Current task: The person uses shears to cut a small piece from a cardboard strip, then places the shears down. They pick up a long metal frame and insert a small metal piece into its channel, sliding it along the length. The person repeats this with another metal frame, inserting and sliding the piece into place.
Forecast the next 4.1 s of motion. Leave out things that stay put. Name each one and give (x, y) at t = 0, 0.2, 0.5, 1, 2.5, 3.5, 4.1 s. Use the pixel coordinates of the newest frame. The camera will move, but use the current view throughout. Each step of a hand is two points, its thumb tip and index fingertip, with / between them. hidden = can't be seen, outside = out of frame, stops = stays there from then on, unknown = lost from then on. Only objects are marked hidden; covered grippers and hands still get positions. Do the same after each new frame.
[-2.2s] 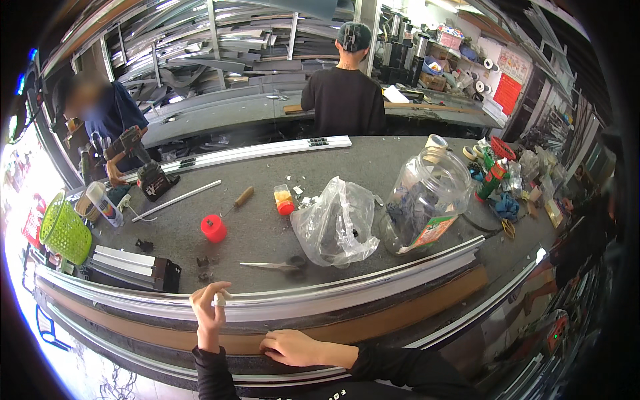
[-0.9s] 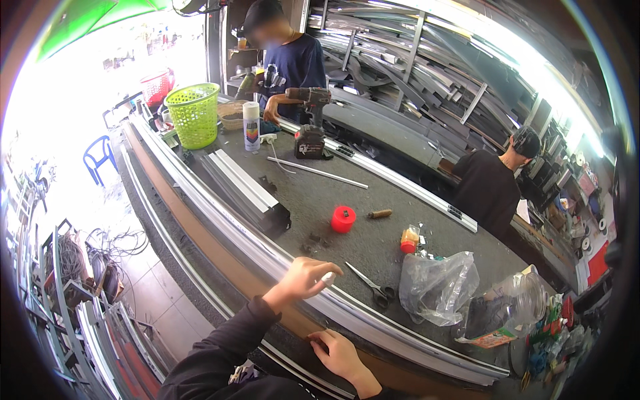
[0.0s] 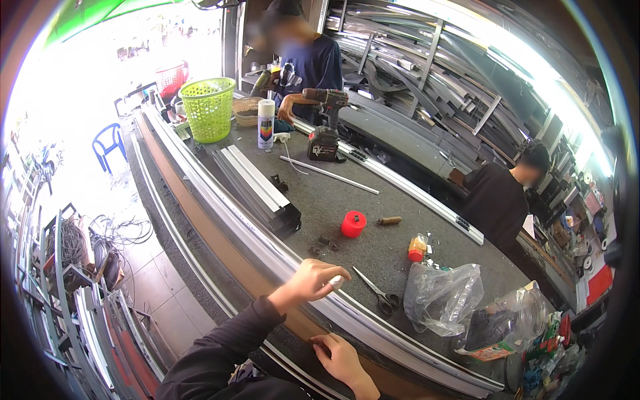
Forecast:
left hand: (334, 283)/(347, 276) (338, 284)/(349, 279) (345, 283)/(351, 280) (339, 290)/(346, 290) stops

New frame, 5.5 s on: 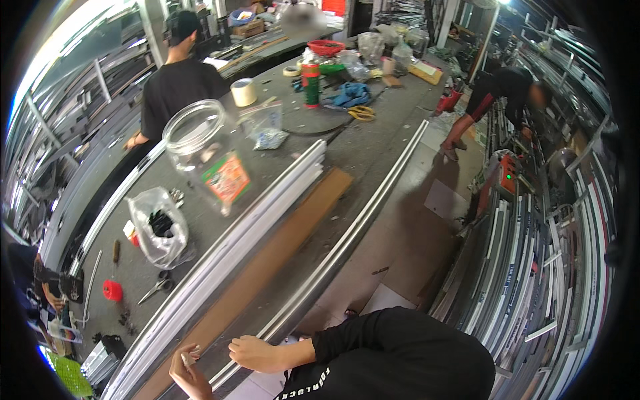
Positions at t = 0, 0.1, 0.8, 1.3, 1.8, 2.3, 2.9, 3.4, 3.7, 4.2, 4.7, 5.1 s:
long white aluminium channel frame: (295, 305) (295, 305) (357, 210) (407, 159) (424, 123) (401, 161) (394, 173) (415, 128) stops
thin shiny metal insert strip: hidden hidden hidden hidden hidden hidden (256, 301) (256, 301) (256, 301) (265, 268) stops
left hand: (182, 352)/(193, 346) (200, 352)/(206, 344) (316, 297)/(298, 279) (343, 257)/(336, 241) (393, 180)/(388, 169) (420, 138)/(411, 129) (356, 208)/(350, 205) (350, 206)/(340, 207) (335, 205)/(321, 208) (359, 185)/(340, 175) (350, 181)/(340, 175) (348, 183)/(339, 174)
right hand: (247, 361)/(242, 357) (265, 351)/(258, 345) (399, 157)/(394, 154) (435, 109)/(430, 109) (439, 95)/(433, 90) (421, 133)/(414, 124) (432, 111)/(424, 103) (379, 130)/(372, 124) (361, 187)/(358, 178) (359, 158)/(359, 160) stops

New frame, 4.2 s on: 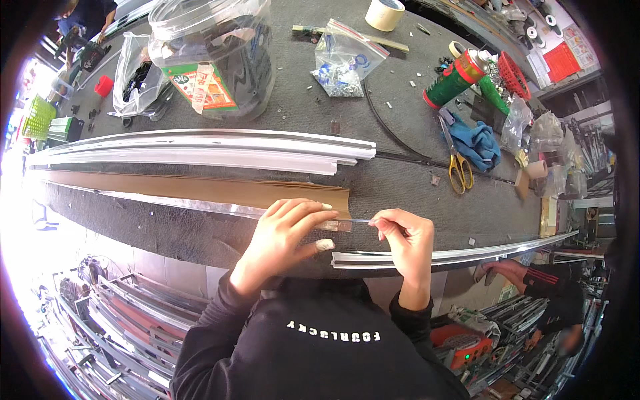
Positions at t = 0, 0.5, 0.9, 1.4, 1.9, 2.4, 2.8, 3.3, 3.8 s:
left hand: (329, 244)/(329, 210) (331, 227)/(329, 210) (327, 225)/(331, 208) (330, 222)/(328, 205) (332, 220)/(330, 203) (329, 228)/(331, 209) (329, 231)/(331, 213) stops
right hand: (374, 222)/(372, 222) (384, 222)/(381, 223) (383, 224)/(378, 227) (360, 230)/(367, 214) (330, 225)/(336, 203) (345, 229)/(347, 199) (363, 222)/(363, 225) (359, 232)/(360, 236) (370, 270)/(376, 247)

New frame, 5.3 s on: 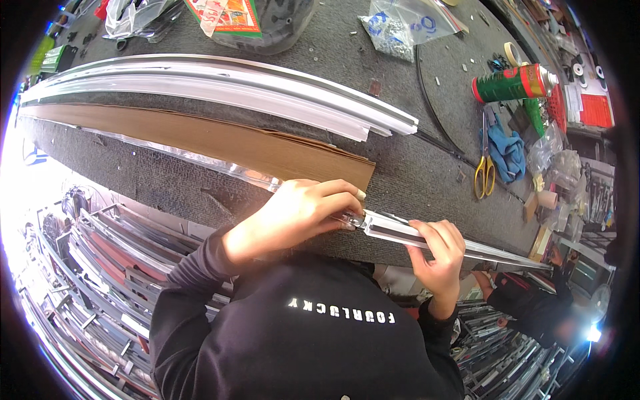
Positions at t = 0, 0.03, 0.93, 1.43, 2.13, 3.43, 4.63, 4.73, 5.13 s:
long white aluminium channel frame: (480, 251) (478, 253) (473, 249) (466, 249) (461, 247) (456, 239) (134, 159) (113, 149) (92, 147)
thin shiny metal insert strip: (165, 150) (165, 150) (163, 149) (148, 146) (150, 151) (119, 132) (83, 123) (77, 126) (61, 121)
left hand: (341, 226)/(356, 211) (340, 225)/(356, 209) (328, 226)/(354, 195) (292, 205)/(307, 185) (318, 212)/(326, 195) (189, 159)/(201, 137) (56, 108)/(72, 97) (58, 106)/(73, 96) (62, 102)/(73, 97)
right hand: (411, 245)/(415, 224) (410, 244)/(414, 224) (395, 240)/(398, 219) (382, 232)/(384, 211) (383, 229)/(384, 209) (372, 212)/(372, 189) (128, 147)/(125, 132) (114, 142)/(111, 128) (98, 137)/(95, 124)

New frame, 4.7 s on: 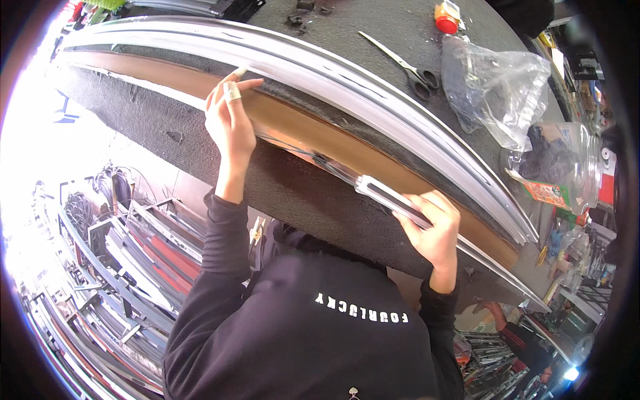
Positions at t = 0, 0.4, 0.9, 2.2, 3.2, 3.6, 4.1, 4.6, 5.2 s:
long white aluminium channel frame: (470, 250) (448, 243) (452, 246) (465, 241) (178, 89) (159, 66) (108, 58) (97, 64) (106, 69)
thin shiny metal insert strip: (245, 130) (212, 110) (217, 114) (156, 92) (88, 66) (86, 53) (82, 58) (74, 55) (64, 58)
left hand: (230, 83)/(258, 81) (249, 84)/(268, 85) (323, 163)/(328, 148) (152, 100)/(156, 64) (103, 78)/(119, 58) (89, 49)/(100, 54) (91, 51)/(99, 57) (99, 51)/(98, 55) (77, 51)/(86, 43)
right hand: (401, 213)/(408, 200) (375, 197)/(380, 182) (377, 193)/(384, 177) (391, 213)/(402, 194) (172, 106)/(180, 87) (174, 89)/(189, 69) (124, 78)/(131, 61) (110, 65)/(109, 56) (118, 62)/(123, 51)

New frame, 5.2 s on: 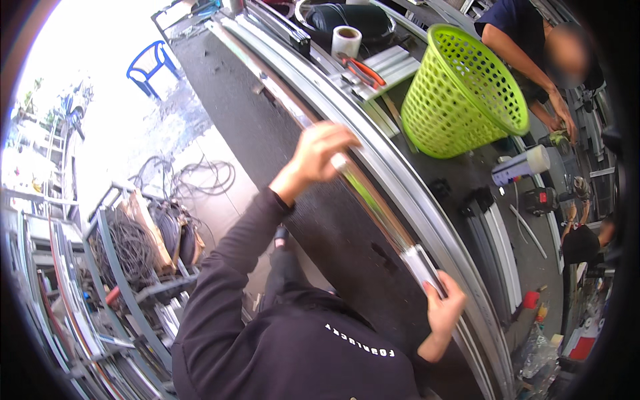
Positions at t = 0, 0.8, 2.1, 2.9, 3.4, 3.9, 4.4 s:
long white aluminium channel frame: (460, 335) (444, 313) (386, 225) (289, 113) (267, 102) (259, 103) (253, 108)
thin shiny metal insert strip: (305, 122) (270, 87) (250, 61) (211, 25) (208, 25) hidden hidden
left hand: (346, 151)/(351, 141) (252, 47)/(252, 62) (197, 10)/(214, 9) (214, 13)/(235, 19) (216, 16)/(232, 22) (214, 17)/(227, 25) (189, 14)/(198, 13)
right hand: (426, 284)/(437, 275) (363, 204)/(375, 190) (273, 93)/(282, 82) (217, 39)/(221, 31) (212, 40)/(218, 31) (210, 44)/(213, 34) (203, 47)/(213, 41)

